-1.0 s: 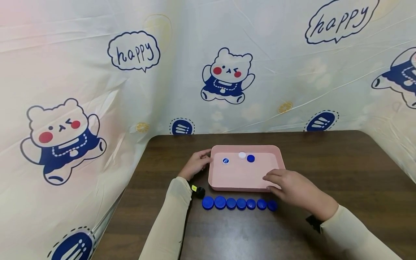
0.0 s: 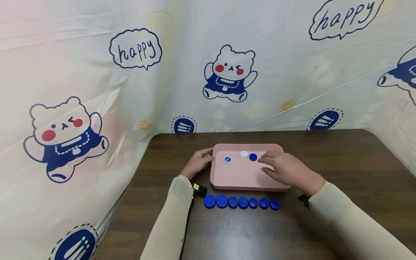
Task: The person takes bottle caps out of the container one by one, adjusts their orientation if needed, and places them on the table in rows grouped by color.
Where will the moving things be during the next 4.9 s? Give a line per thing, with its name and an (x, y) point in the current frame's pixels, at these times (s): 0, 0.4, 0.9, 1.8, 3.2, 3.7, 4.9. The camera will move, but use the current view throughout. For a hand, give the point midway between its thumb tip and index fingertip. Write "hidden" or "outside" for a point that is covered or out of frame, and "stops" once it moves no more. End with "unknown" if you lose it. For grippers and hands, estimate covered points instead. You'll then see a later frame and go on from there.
right hand: (255, 168) (252, 163) (248, 158) (246, 155) stops

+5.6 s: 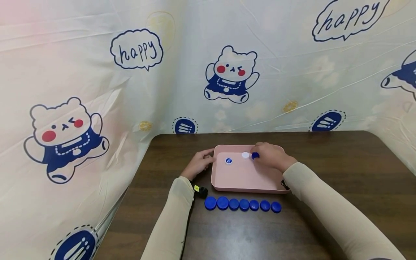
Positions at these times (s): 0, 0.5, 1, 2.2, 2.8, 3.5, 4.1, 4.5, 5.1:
blue bottle cap: (255, 155) (255, 154) (255, 153) (260, 160) (265, 166) (270, 175) (276, 184) (278, 187) (281, 192)
right hand: (246, 157) (245, 157) (245, 156) (250, 164) (256, 170) (262, 178) (268, 186) (270, 189) (273, 194)

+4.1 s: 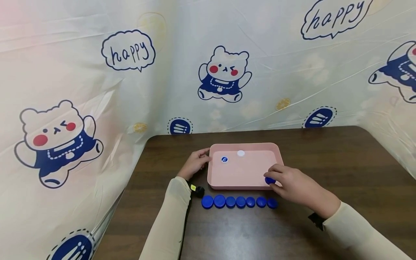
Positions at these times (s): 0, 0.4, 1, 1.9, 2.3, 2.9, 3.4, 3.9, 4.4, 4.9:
blue bottle cap: (270, 181) (272, 184) (275, 188) (281, 192) (283, 194) (282, 197) (282, 199) stops
right hand: (262, 183) (264, 186) (267, 190) (273, 193) (273, 196) (274, 199) (275, 201) stops

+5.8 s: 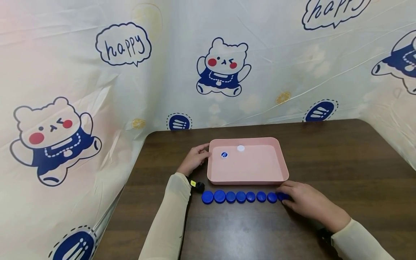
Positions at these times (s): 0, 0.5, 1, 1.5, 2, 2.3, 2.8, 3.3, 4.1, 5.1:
right hand: (274, 198) (275, 198) (275, 197) (275, 189) (277, 173) (277, 161) (276, 148) (273, 147) stops

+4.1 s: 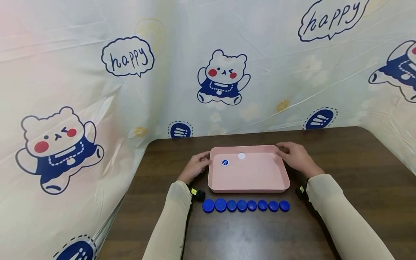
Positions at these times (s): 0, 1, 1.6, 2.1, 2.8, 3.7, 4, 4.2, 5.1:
left hand: (205, 157) (205, 157) (206, 156) (203, 152) (219, 157) (224, 164) stops

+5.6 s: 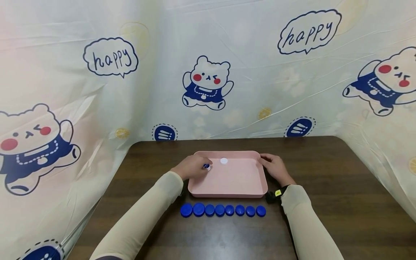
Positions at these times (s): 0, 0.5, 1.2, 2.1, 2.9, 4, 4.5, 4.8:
white bottle cap with blue logo: (206, 166) (205, 166) (203, 169) (197, 177) (194, 189) (188, 205) (187, 212) (185, 216)
left hand: (205, 168) (203, 168) (201, 171) (195, 180) (192, 190) (184, 206) (185, 213) (183, 216)

